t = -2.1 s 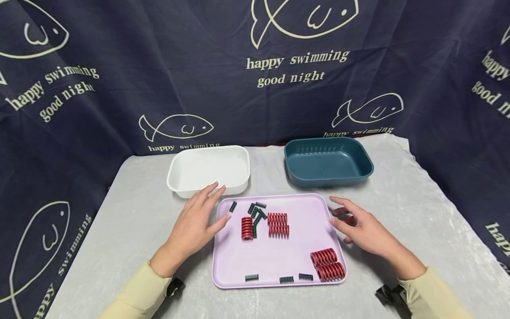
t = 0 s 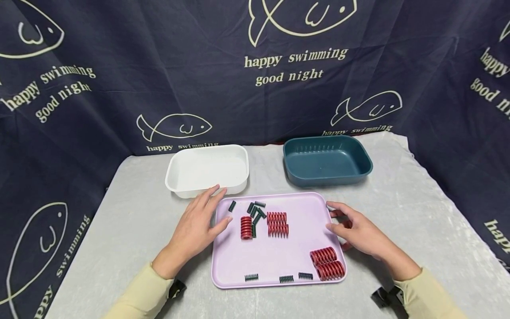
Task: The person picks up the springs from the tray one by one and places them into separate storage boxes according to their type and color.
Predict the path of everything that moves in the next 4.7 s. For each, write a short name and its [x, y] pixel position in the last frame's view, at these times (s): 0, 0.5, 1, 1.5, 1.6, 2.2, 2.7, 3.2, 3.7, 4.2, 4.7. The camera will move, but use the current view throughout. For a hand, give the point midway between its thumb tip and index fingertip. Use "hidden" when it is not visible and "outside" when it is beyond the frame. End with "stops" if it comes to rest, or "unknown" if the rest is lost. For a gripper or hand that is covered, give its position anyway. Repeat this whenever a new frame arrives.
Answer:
small dark green spring: [260, 204] [260, 204] [260, 204] [260, 204] [260, 204] [260, 204] [261, 204] [261, 202] [266, 197] [274, 182] [286, 170]
left hand: [232, 205] [234, 205] [245, 207] [264, 204] [265, 203] [268, 202] [268, 203] [269, 203] [272, 197] [281, 184] [294, 173]

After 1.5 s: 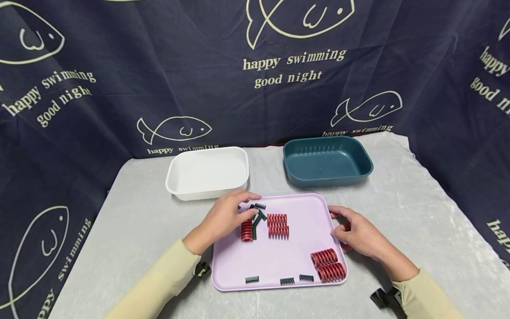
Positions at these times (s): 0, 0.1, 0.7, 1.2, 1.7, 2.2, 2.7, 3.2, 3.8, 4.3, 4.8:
small dark green spring: [260, 206] [260, 206] [260, 206] [261, 206] [262, 204] [266, 199] [274, 183] [286, 172] [304, 158] [313, 153] [317, 158]
left hand: [264, 206] [266, 205] [268, 203] [268, 204] [269, 204] [272, 199] [281, 186] [294, 175] [313, 160] [321, 155] [325, 158]

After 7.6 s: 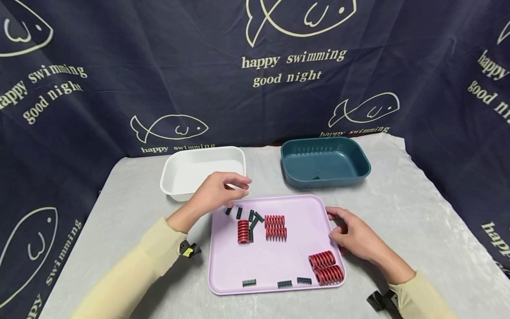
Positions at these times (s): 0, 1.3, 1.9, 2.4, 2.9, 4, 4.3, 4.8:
small dark green spring: [229, 210] [229, 210] [230, 211] [229, 210] [230, 210] [248, 188] [258, 179] [272, 167]
left hand: [254, 189] [236, 208] [237, 209] [235, 210] [237, 212] [256, 190] [266, 181] [280, 168]

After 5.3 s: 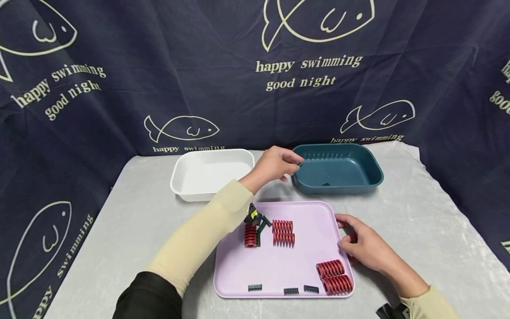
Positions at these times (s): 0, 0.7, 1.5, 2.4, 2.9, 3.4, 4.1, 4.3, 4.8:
small dark green spring: [298, 165] [313, 161] [317, 167] [324, 181] stops
left hand: [307, 166] [322, 163] [326, 167] [321, 157] [305, 159] [293, 179] [267, 200] [261, 204] [253, 208]

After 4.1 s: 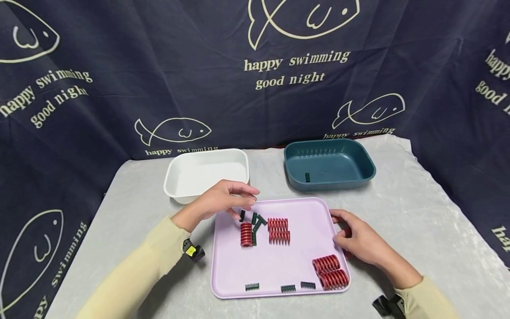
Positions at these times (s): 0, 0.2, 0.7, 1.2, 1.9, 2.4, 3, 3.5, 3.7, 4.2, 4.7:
small dark green spring: [242, 216] [242, 216] [242, 216] [242, 216] [243, 216] [238, 213] [245, 208] [254, 196] [258, 189] [275, 176] [293, 166]
left hand: [261, 199] [255, 203] [247, 207] [252, 214] [247, 217] [242, 213] [251, 211] [261, 197] [264, 191] [281, 177] [300, 168]

